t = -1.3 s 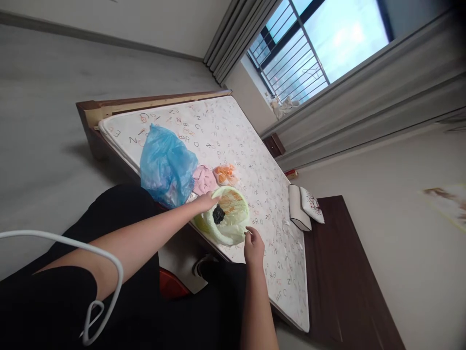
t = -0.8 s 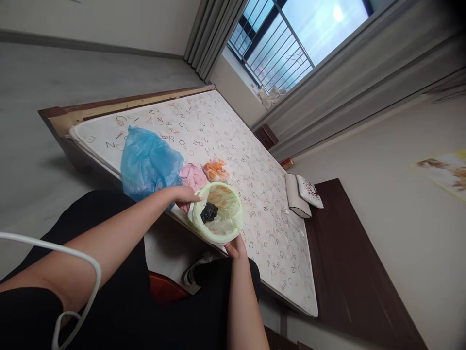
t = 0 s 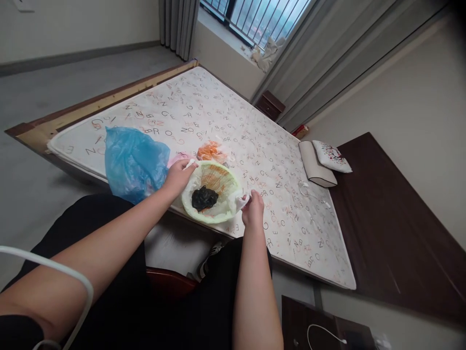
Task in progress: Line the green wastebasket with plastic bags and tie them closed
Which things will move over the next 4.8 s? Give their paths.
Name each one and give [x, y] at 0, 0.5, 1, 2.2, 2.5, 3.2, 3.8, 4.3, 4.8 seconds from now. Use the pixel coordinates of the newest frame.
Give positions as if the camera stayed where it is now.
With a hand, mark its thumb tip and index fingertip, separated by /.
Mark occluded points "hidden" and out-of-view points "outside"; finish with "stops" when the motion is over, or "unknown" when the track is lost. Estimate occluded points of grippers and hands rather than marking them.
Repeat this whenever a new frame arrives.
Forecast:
white plastic bag: [216, 194] [223, 200] [219, 188] [220, 185] [221, 186] [222, 199] [230, 198] [226, 196] [227, 191]
left hand: [197, 164]/[197, 168] [200, 185]/[201, 171] [187, 160]/[191, 157] [174, 136]/[178, 146] [202, 153]/[204, 163] [223, 187]/[231, 176] [226, 197]/[234, 187] [231, 186]/[234, 178] [208, 170]/[207, 165]
right hand: [251, 190]/[251, 191] [261, 193]/[258, 187] [269, 192]/[267, 189] [288, 185]/[284, 188] [243, 181]/[246, 176] [226, 183]/[226, 183] [256, 175]/[252, 177] [246, 175]/[244, 177] [280, 186]/[280, 182]

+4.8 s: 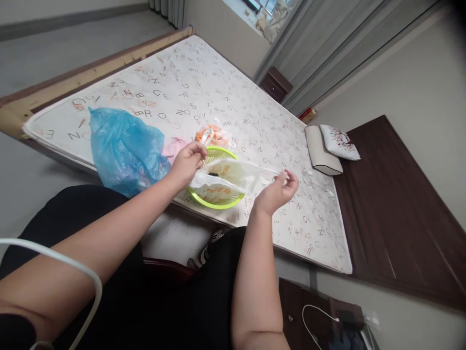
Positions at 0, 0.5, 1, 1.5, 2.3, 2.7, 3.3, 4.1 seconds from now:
white plastic bag: [226, 181] [219, 186] [224, 190] [207, 182] [222, 182] [207, 182] [209, 191] [223, 184]
left hand: [204, 157]/[202, 152] [194, 150]/[197, 145] [238, 183]/[243, 177] [238, 204]/[231, 204] [229, 178]/[226, 176] [221, 175]/[217, 175] [211, 187]/[217, 183] [224, 217]/[232, 226]
right hand: [286, 176]/[286, 171] [277, 169]/[272, 172] [243, 162]/[241, 162] [230, 170]/[231, 167] [241, 172]/[241, 173] [211, 184]/[209, 186] [222, 180]/[217, 174] [272, 174]/[267, 181]

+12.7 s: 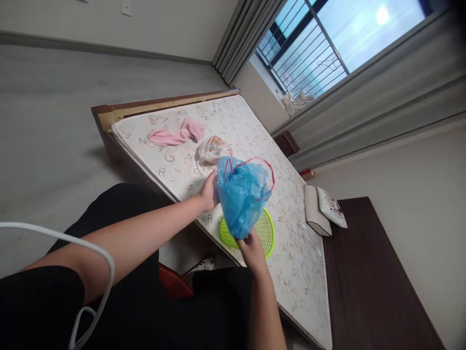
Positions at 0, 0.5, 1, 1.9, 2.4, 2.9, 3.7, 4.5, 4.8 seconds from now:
blue drawstring plastic bag: [242, 195] [246, 235] [256, 252] [326, 258] [303, 254] [285, 247] [264, 233] [267, 239] [258, 239]
left hand: [222, 171]/[232, 177] [257, 208]/[257, 205] [249, 236]/[253, 225] [354, 255]/[333, 238] [308, 247]/[304, 233] unknown
right hand: [238, 235]/[239, 226] [271, 232]/[272, 228] [283, 256]/[283, 255] [355, 292]/[368, 287] [329, 289]/[331, 279] [317, 267]/[311, 260] [270, 252]/[274, 251] [283, 268]/[287, 265] [277, 262]/[276, 261]

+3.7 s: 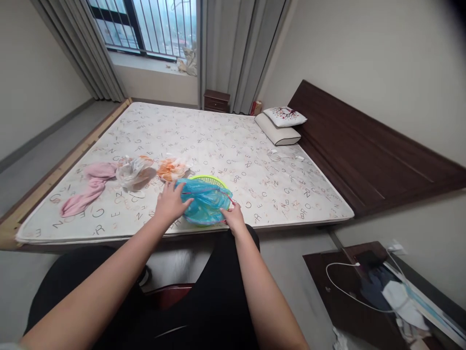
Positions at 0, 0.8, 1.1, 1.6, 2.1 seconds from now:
left hand: [187, 197]/[182, 184] [180, 204]/[180, 196] [175, 205]/[174, 200] [175, 205]/[174, 203] [179, 192]/[178, 190]
right hand: [221, 209]/[229, 204] [242, 210]/[245, 205] [236, 210]/[238, 209] [242, 200]/[243, 194] [235, 191]/[233, 190]

